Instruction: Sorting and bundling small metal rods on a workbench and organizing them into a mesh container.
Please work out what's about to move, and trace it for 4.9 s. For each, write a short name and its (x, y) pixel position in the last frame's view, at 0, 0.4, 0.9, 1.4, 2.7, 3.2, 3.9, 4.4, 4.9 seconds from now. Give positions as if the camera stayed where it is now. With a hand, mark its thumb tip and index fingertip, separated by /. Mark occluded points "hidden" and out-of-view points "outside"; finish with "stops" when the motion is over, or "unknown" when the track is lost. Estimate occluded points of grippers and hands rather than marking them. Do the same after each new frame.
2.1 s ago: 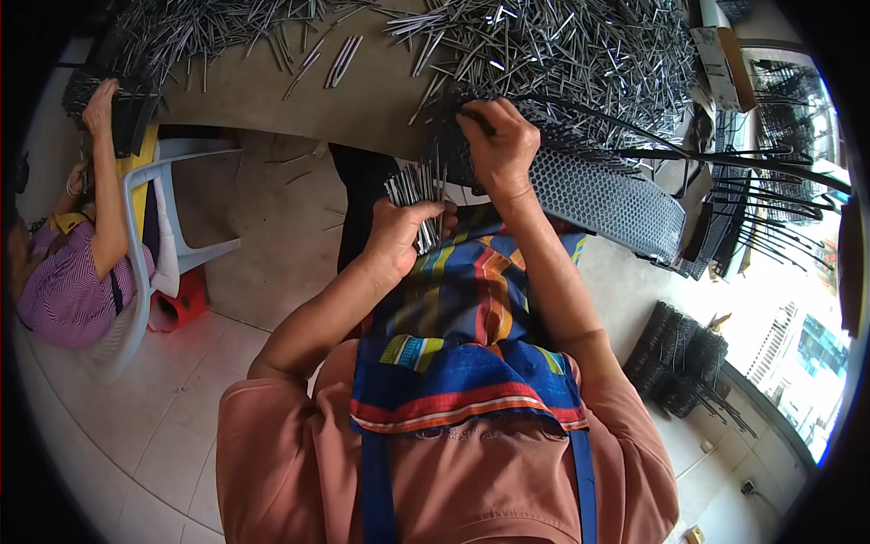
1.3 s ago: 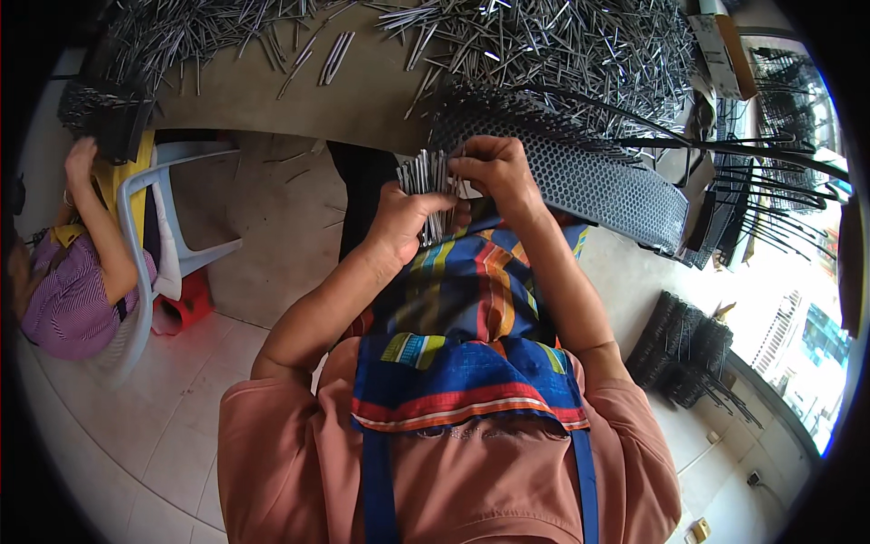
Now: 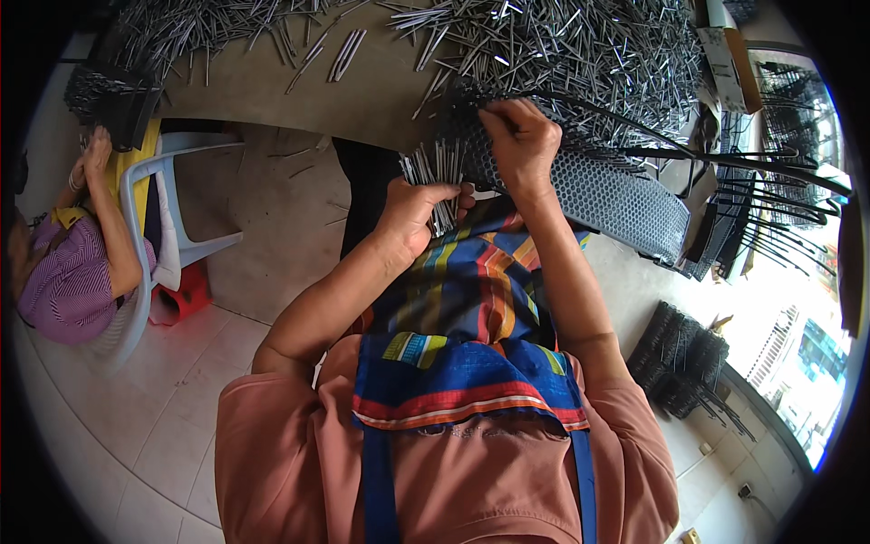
bundle of thin metal rods: (435, 180) (430, 181) (439, 181) (448, 180) (458, 182) (465, 185) (467, 221) (473, 201) (476, 199)
left hand: (459, 188)/(463, 179) (453, 183)/(457, 180) (463, 190)/(467, 187) (472, 187)/(476, 182) (479, 186)/(482, 180) (491, 190)/(495, 183) (478, 246)/(488, 232) (490, 217)/(497, 206) (493, 214)/(499, 203)
right hand: (488, 113)/(493, 108) (502, 130)/(503, 131) (516, 123)/(519, 117) (507, 116)/(507, 107) (524, 122)/(526, 115) (508, 159)/(511, 152) (551, 133)/(556, 130) (548, 131)/(552, 127) (544, 137)/(549, 133)

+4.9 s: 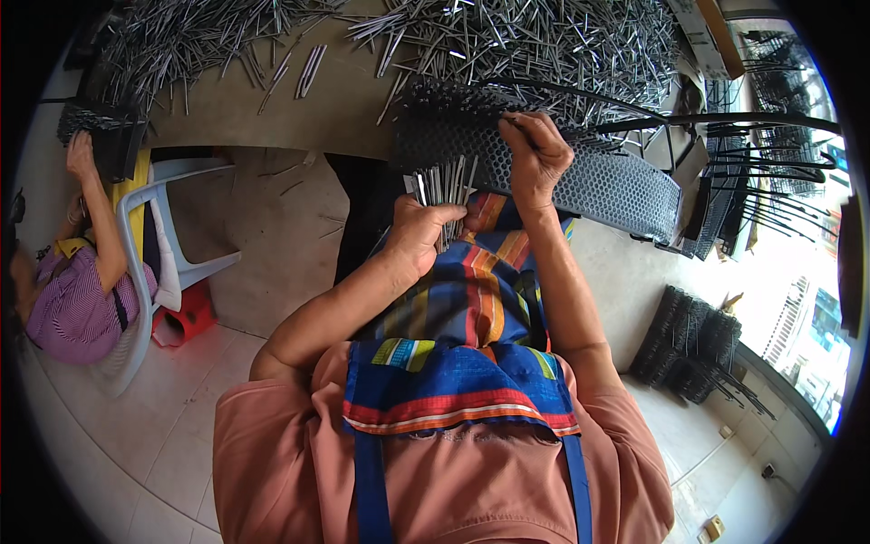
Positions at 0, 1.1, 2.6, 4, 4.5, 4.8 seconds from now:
bundle of thin metal rods: (444, 194) (446, 184) (441, 194) (450, 191) (419, 202) (399, 201)
left hand: (463, 208)/(468, 197) (463, 195)/(467, 187) (465, 200)/(469, 194) (470, 202)/(475, 194) (439, 206)/(444, 196) (418, 202)/(422, 192)
right hand: (505, 124)/(509, 119) (498, 146)/(502, 143) (536, 146)/(534, 145) (508, 157)/(510, 146) (447, 163)/(446, 163) (455, 107)/(455, 101)

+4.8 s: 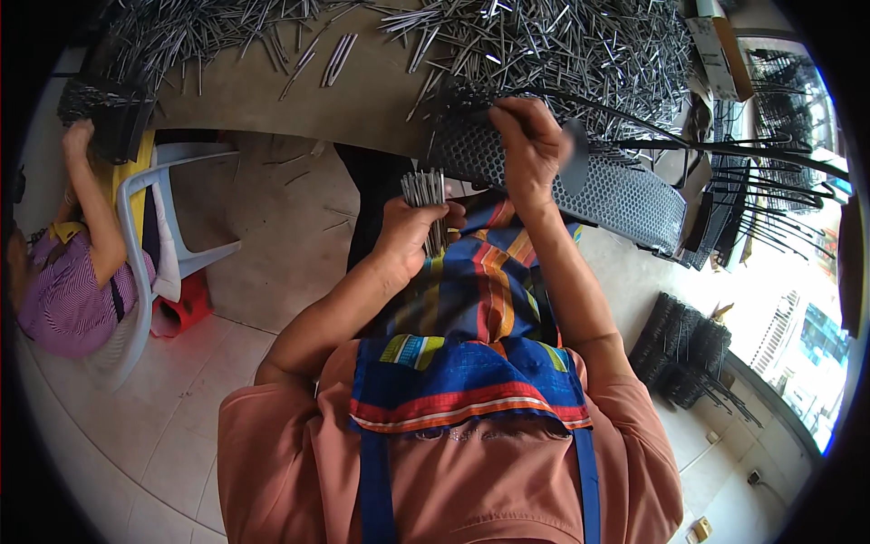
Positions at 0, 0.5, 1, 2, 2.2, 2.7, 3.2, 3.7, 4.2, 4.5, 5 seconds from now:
bundle of thin metal rods: (427, 201) (432, 198) (428, 190) (435, 206) (434, 198) (437, 192) (436, 188) (436, 208) (440, 215) (443, 193) (454, 195)
left hand: (446, 204)/(451, 195) (454, 203)/(457, 193) (449, 194)/(452, 184) (452, 209)/(459, 196) (455, 205)/(459, 196) (459, 198)/(465, 188) (460, 193)/(463, 181) (454, 213)/(460, 204) (461, 228)/(467, 223) (464, 205)/(470, 198) (476, 199)/(481, 188)
right hand: (495, 114)/(496, 109) (469, 116)/(472, 107) (458, 117)/(458, 106) (509, 109)/(515, 104) (508, 112)/(512, 108) (487, 117)/(488, 111) (483, 125)/(481, 107) (526, 129)/(525, 127) (511, 125)/(514, 117) (502, 122)/(503, 113) (482, 174)/(484, 176)

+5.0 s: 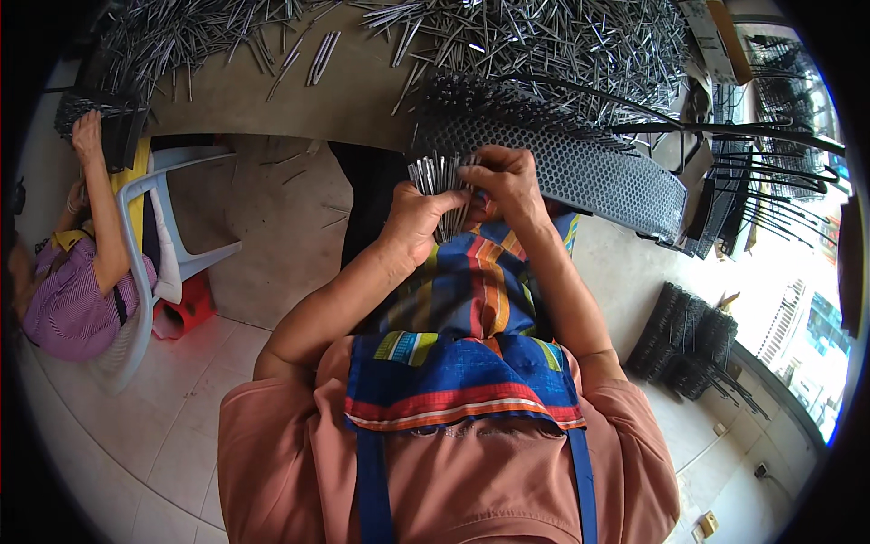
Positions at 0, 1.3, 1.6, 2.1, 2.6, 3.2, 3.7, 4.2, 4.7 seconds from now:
bundle of thin metal rods: (442, 186) (453, 186) (435, 206) (466, 243) (494, 228) (498, 246) (476, 227) (513, 186) (520, 178)
left hand: (464, 189)/(469, 179) (470, 202)/(474, 183) (451, 218)/(456, 193) (474, 257)/(483, 243) (494, 246)/(501, 234) (516, 265)/(526, 243) (485, 244)/(491, 233) (525, 205)/(531, 194) (538, 196)/(541, 186)
right hand: (470, 163)/(472, 165) (494, 110)/(500, 108) (471, 124)/(476, 122) (521, 177)/(524, 171) (554, 168)/(550, 165) (527, 238)/(529, 249) (558, 202)/(556, 204) (592, 145)/(596, 141) (580, 133)/(584, 126)

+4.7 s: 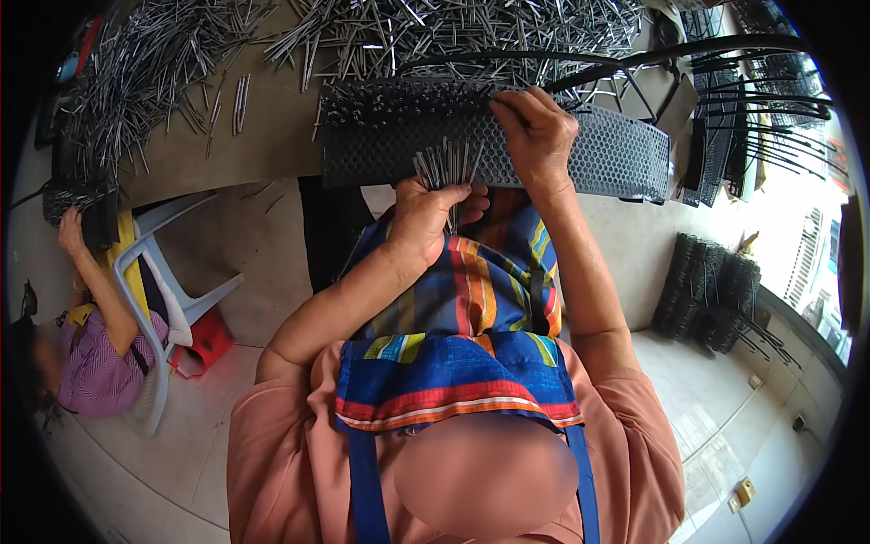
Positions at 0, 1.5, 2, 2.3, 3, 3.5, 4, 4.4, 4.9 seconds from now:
bundle of thin metal rods: (446, 174) (451, 171) (464, 184) (457, 180) (456, 183) (457, 177) (422, 188) (428, 192) (436, 191)
left hand: (469, 188)/(472, 176) (469, 181)/(473, 171) (484, 191)/(491, 181) (473, 189)/(480, 176) (477, 193)/(481, 181) (477, 186)/(479, 175) (447, 184)/(451, 180) (447, 195)/(453, 185) (455, 200)/(460, 190)
right hand: (501, 105)/(503, 96) (504, 108)/(503, 92) (495, 157)/(496, 154) (553, 110)/(556, 107) (522, 113)/(526, 105) (514, 121)/(517, 115) (509, 112)/(509, 112) (499, 108)/(503, 101) (488, 108)/(492, 101)

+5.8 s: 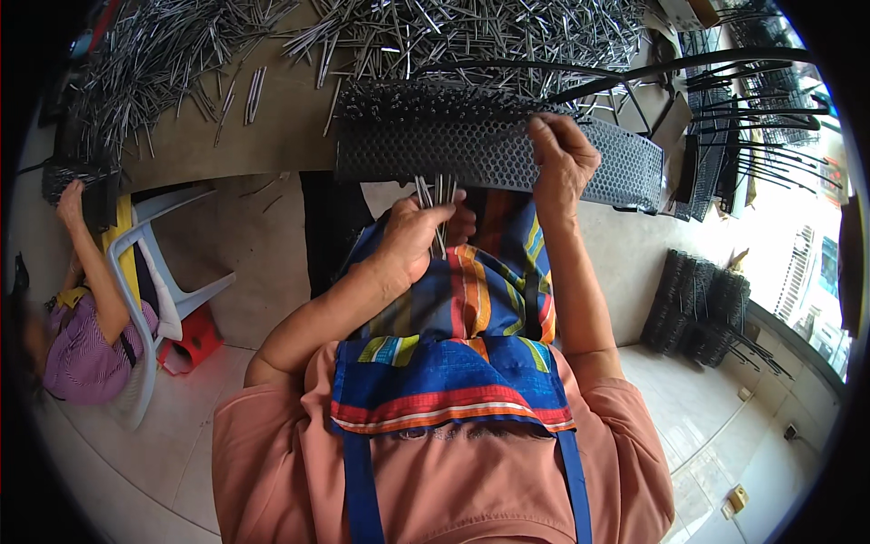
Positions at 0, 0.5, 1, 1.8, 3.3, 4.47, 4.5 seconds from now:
bundle of thin metal rods: (436, 203) (447, 202) (455, 189) (459, 185) (476, 182) (499, 185) (500, 185)
left hand: (455, 208)/(463, 198) (464, 209)/(468, 200) (472, 193)/(472, 185) (475, 190)/(476, 180) (484, 186)/(489, 179) (503, 187)/(515, 182) (504, 187)/(515, 181)
right hand: (529, 123)/(528, 121) (522, 120)/(524, 113) (530, 126)/(529, 116) (517, 128)/(518, 119) (522, 123)/(525, 114) (563, 120)/(568, 114) (563, 121)/(568, 114)

